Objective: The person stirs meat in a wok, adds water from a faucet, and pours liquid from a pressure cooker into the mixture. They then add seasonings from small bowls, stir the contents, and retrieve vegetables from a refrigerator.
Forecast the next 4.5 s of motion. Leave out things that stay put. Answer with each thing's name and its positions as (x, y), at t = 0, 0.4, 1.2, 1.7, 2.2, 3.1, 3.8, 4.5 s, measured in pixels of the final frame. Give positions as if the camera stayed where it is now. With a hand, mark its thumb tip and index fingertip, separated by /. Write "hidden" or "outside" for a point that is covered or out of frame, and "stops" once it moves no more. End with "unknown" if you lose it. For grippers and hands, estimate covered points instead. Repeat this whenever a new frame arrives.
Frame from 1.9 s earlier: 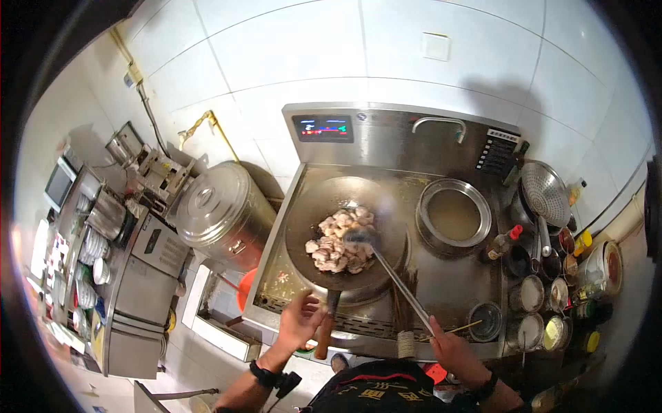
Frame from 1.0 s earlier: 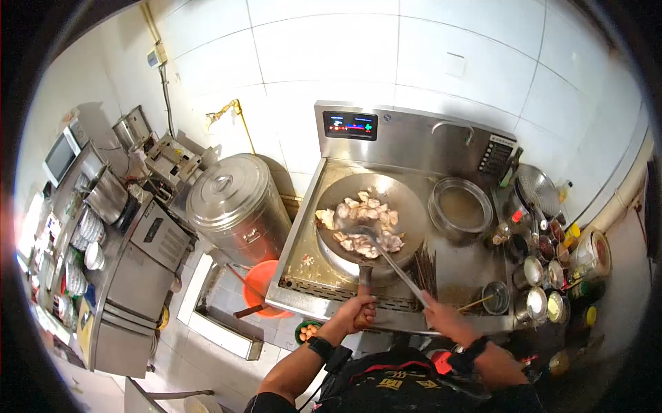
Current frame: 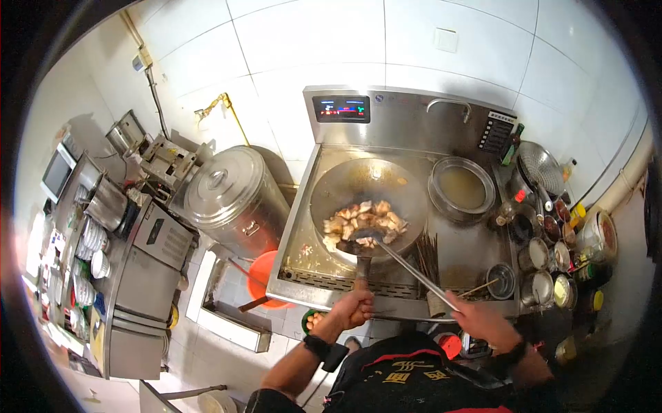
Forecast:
wok with wooden handle: (368, 209) (367, 212) (363, 200) (359, 204) (363, 203) (418, 185) (418, 185) (370, 200)
long-handled steel ladle: (410, 268) (415, 263) (394, 227) (396, 247) (410, 236) (476, 206) (493, 190) (478, 199)
curved steel faucet spout: (448, 100) (448, 100) (448, 100) (448, 100) (448, 100) (448, 100) (484, 119) (474, 121)
left hand: (370, 292)/(365, 297) (363, 321)/(358, 322) (357, 287)/(352, 291) (354, 283)/(351, 289) (357, 284)/(354, 288) (428, 113)/(420, 94) (491, 142)/(482, 126) (364, 293)/(362, 294)
right hand: (456, 317)/(453, 291) (464, 320)/(462, 291) (424, 284)/(424, 261) (432, 299)/(432, 279) (433, 289)/(439, 268) (482, 241)/(471, 239) (490, 211)/(492, 217) (492, 205)/(475, 211)

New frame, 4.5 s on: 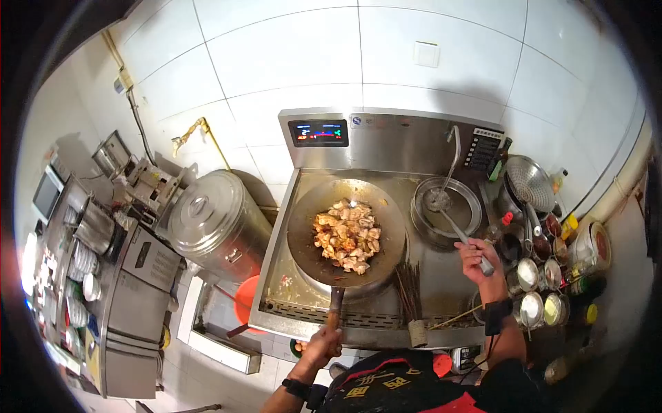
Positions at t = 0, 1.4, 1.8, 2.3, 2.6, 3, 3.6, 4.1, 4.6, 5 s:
long-handled steel ladle: (459, 231) (425, 256) (451, 226) (455, 228) (460, 230) (465, 231) (409, 270) (460, 230) stops
right hand: (474, 238)/(456, 244) (435, 300)/(437, 284) (471, 237)/(459, 240) (475, 235)/(462, 238) (477, 237)/(462, 240) (482, 240)/(470, 244) (433, 306)/(423, 304) (477, 240)/(466, 243) (483, 240)/(467, 243) (485, 238)/(470, 242)

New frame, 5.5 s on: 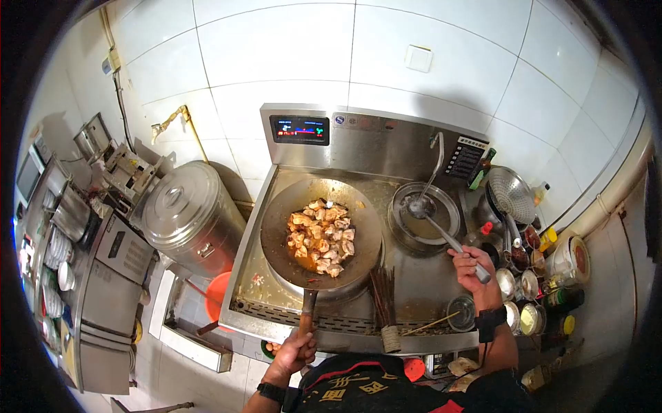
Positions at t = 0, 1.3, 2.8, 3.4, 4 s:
wok with wooden handle: (321, 233) (312, 236) (305, 240) (308, 238) (312, 235)
long-handled steel ladle: (448, 237) (367, 271) (338, 278) (347, 275) (345, 278)
right hand: (467, 245)/(452, 250) (392, 319)/(394, 296) (396, 319)/(383, 301) (395, 328)/(386, 302) (383, 331)/(382, 304)

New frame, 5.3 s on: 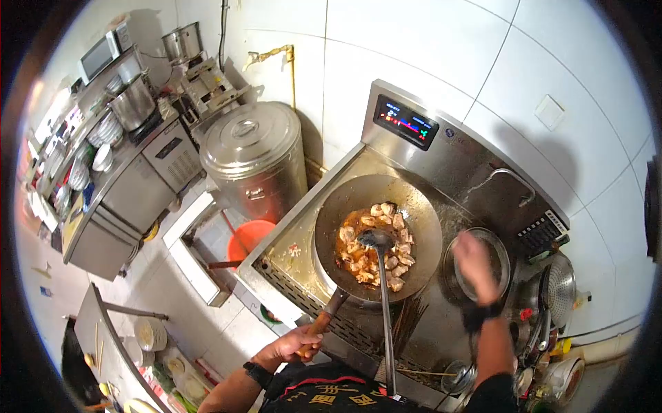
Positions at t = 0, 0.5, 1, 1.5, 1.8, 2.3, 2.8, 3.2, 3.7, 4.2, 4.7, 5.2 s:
long-handled steel ladle: (385, 299) (389, 293) (368, 273) (397, 325) (394, 336) (401, 278) (389, 288) (377, 284) (432, 347) (422, 335) (400, 328) (388, 310)
right hand: (457, 246)/(462, 233) (385, 358)/(401, 341) (361, 327)/(372, 310) (418, 395)/(427, 376) (412, 397)/(423, 377) (393, 340)/(411, 323) (391, 358)/(406, 339) (384, 345)/(396, 325) outside/(466, 390) (433, 399)/(447, 377) (414, 389)/(426, 369) (390, 374)/(403, 354)

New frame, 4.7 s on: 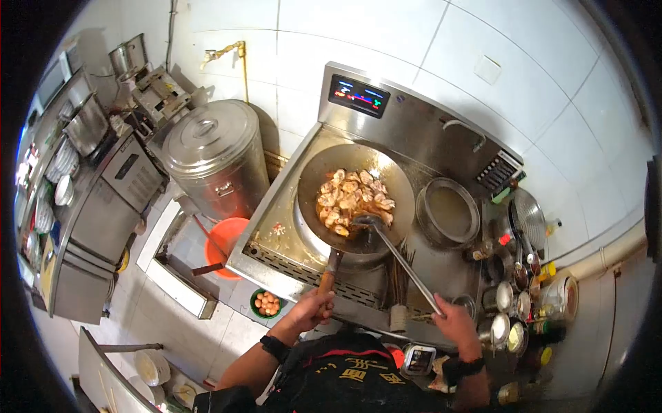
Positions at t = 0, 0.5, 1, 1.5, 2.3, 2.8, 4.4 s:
long-handled steel ladle: (403, 263) (386, 253) (387, 236) (383, 224) (381, 221) (367, 230) hidden
left hand: (333, 291)/(329, 294) (332, 293)/(330, 295) (330, 290)/(334, 293) (296, 315)/(287, 322) (308, 315)/(308, 315) (298, 315)/(296, 319) outside
right hand: (436, 316)/(439, 294) (407, 311)/(413, 289) (403, 295)/(410, 272) (393, 287)/(402, 265) (392, 285)/(403, 263) (390, 287)/(395, 265) outside

